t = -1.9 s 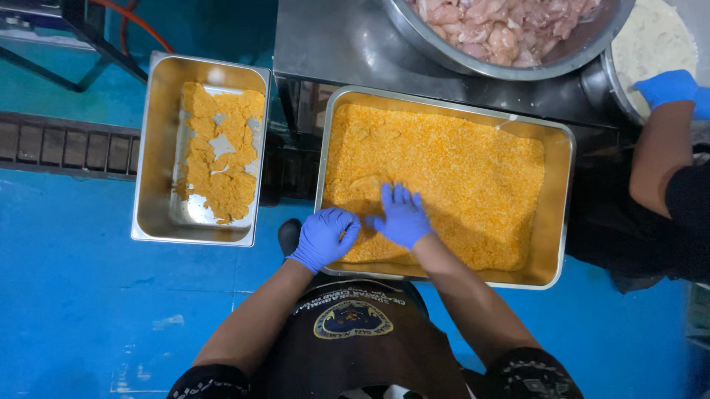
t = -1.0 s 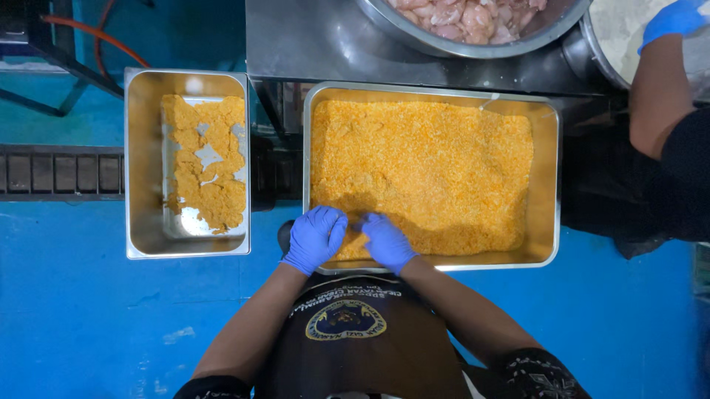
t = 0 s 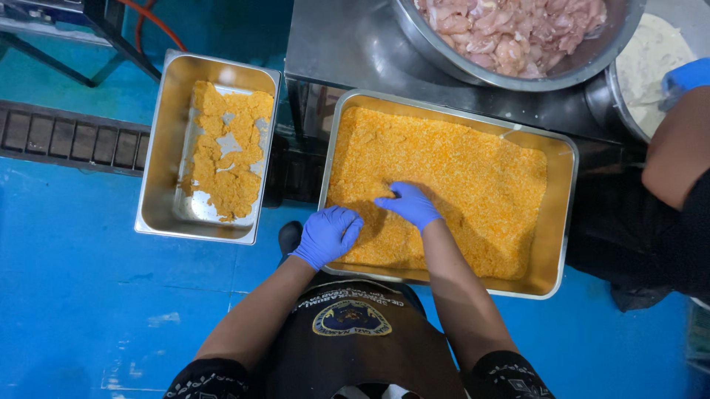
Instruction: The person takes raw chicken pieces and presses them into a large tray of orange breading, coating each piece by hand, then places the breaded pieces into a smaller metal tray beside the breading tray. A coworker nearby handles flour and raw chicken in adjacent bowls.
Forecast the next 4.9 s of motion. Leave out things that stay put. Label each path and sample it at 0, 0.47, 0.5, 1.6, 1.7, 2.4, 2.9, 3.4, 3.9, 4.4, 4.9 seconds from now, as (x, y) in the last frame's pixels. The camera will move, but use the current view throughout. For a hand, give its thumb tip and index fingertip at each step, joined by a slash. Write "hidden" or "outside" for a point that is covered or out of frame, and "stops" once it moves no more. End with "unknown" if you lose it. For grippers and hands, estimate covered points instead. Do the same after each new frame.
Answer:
breaded chicken piece: (384, 192) (390, 191) (389, 190) (224, 107) (224, 107) hidden hidden hidden hidden hidden hidden
left hand: (359, 224)/(354, 222) (361, 224)/(355, 223) (361, 224)/(355, 222) (377, 225)/(372, 222) (377, 227)/(368, 229) (399, 208)/(375, 165) (421, 190)/(408, 180) (386, 236)/(371, 202) (420, 225)/(410, 202) (411, 207)/(404, 182) (441, 178)/(412, 159)
right hand: (374, 202)/(388, 194) (394, 197)/(398, 184) (397, 197)/(401, 184) (271, 137)/(274, 122) (308, 140)/(310, 130) (495, 193)/(490, 195) (444, 190)/(427, 187) (456, 245)/(466, 238) (441, 219)/(422, 212) (481, 207)/(485, 207) (470, 160)/(457, 165)

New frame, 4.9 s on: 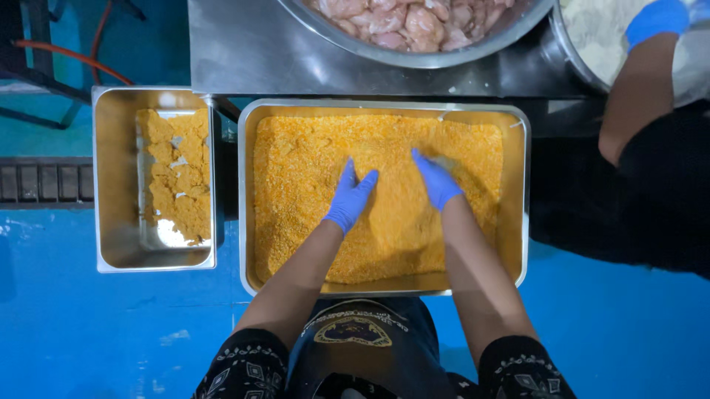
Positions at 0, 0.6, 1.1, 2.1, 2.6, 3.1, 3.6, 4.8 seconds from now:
clump of orange breading: hidden hidden hidden (307, 146) (313, 163) (302, 163) (310, 174) hidden
left hand: (380, 170)/(353, 154) (364, 218)/(363, 199) (335, 231)/(329, 218) (314, 169)/(309, 137) (322, 176)/(304, 151) (306, 172)/(302, 159) (305, 179)/(303, 168) (204, 314)/(217, 310)
right hand: (411, 145)/(405, 150) (412, 175)/(416, 159) (364, 168)/(370, 158) (333, 158)/(330, 144) (369, 165)/(363, 153) (389, 171)/(390, 151) (383, 160)/(385, 148) (327, 177)/(337, 148)

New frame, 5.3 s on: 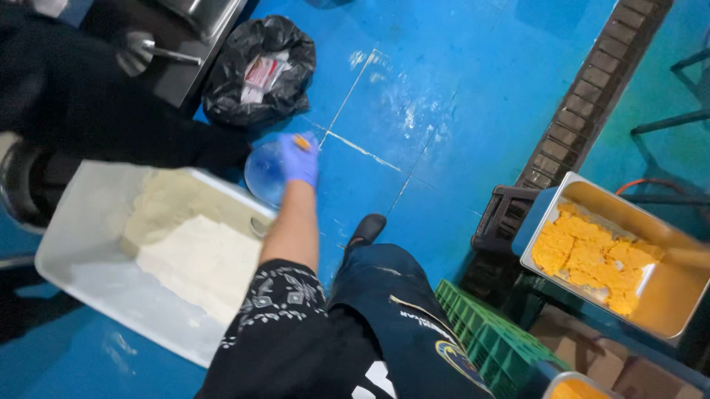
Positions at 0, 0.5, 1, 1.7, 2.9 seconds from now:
left hand: (293, 124)/(299, 129) (441, 186)/(440, 193) (550, 384)/(555, 387) outside outside

